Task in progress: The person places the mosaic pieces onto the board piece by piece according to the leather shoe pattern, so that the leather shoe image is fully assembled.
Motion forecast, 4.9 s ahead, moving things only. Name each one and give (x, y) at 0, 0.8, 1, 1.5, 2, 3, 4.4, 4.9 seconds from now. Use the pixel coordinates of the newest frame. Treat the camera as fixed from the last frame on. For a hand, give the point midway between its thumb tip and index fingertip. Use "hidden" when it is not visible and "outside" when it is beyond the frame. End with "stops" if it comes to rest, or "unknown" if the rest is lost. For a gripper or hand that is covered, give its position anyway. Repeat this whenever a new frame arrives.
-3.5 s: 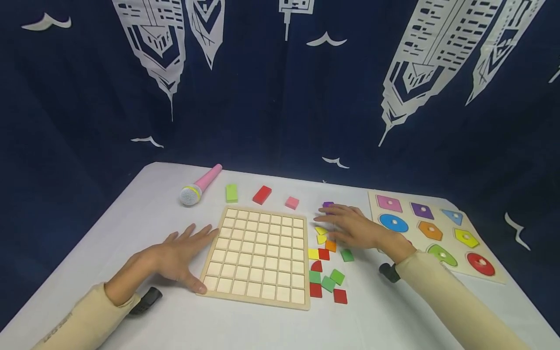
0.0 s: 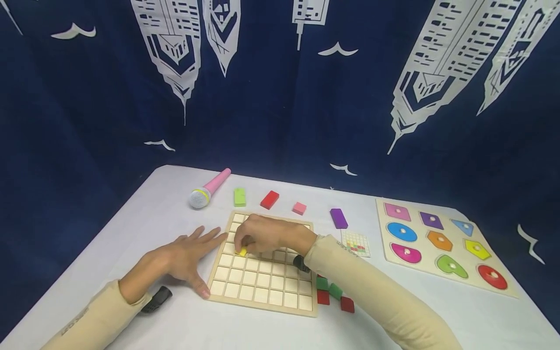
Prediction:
yellow triangle mosaic tile: (329, 245) (329, 245) (329, 245) hidden hidden hidden (264, 250) (266, 254)
right hand: (247, 251) (247, 255) (250, 259) (281, 248) (325, 241) (320, 236) (272, 249) (274, 252)

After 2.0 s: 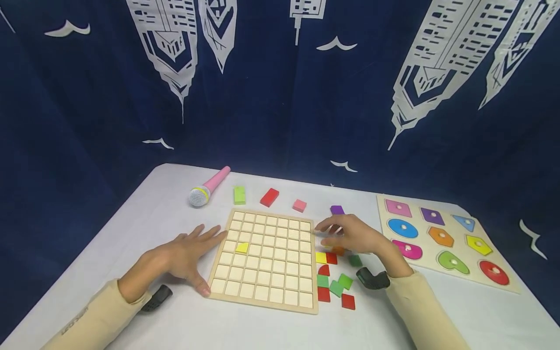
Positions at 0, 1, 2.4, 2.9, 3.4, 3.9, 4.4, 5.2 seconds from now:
right hand: (325, 239) (320, 233) (271, 247) (273, 250) (272, 252) (302, 249) (326, 259) (329, 257)

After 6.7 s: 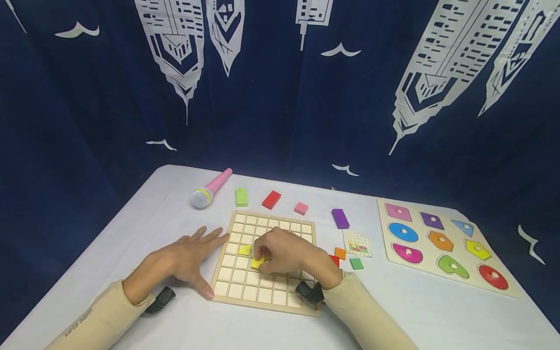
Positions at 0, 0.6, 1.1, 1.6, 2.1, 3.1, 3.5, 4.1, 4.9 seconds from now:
orange square mosaic tile: hidden hidden hidden hidden (340, 253) (333, 253) (315, 251) (280, 251) (240, 261)
right hand: (267, 266) (263, 266) (278, 263) (317, 254) (343, 257) (339, 255) (322, 253) (286, 254) (249, 264)

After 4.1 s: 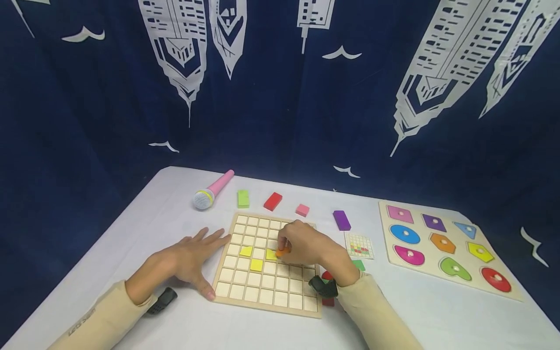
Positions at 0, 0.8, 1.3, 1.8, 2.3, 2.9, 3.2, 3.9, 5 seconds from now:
orange square mosaic tile: (282, 252) (242, 262) stops
green square mosaic tile: (340, 291) (340, 291) (340, 291) (340, 291) (340, 291) (340, 291) (340, 291) (340, 291) (323, 280)
right hand: (287, 255) (251, 265) (247, 266) (248, 271) (252, 276) (307, 276) (319, 284) (337, 290) (327, 284)

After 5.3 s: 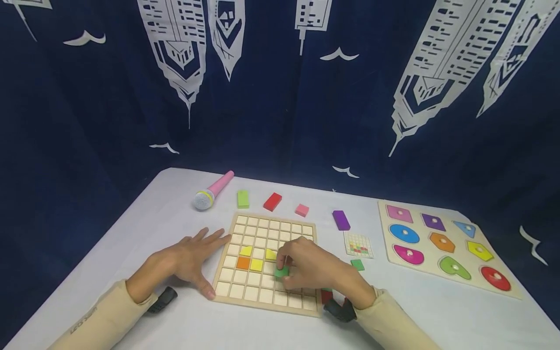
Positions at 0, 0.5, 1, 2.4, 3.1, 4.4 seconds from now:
green square mosaic tile: (281, 272) (242, 276) stops
right hand: (289, 276) (251, 279) (244, 280) (302, 288) (327, 284) (330, 282)

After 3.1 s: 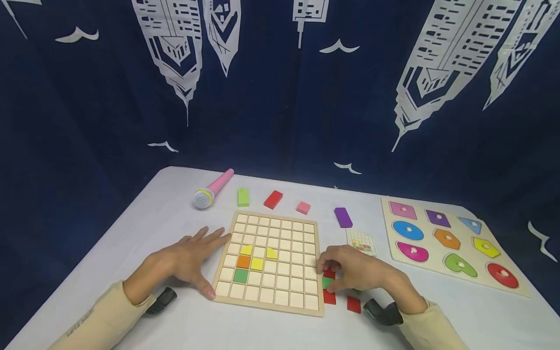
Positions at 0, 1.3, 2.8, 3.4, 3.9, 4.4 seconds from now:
green square mosaic tile: (327, 283) (327, 279) (253, 277) stops
right hand: (329, 283) (332, 281) (260, 273) (262, 286) (267, 291) (302, 285)

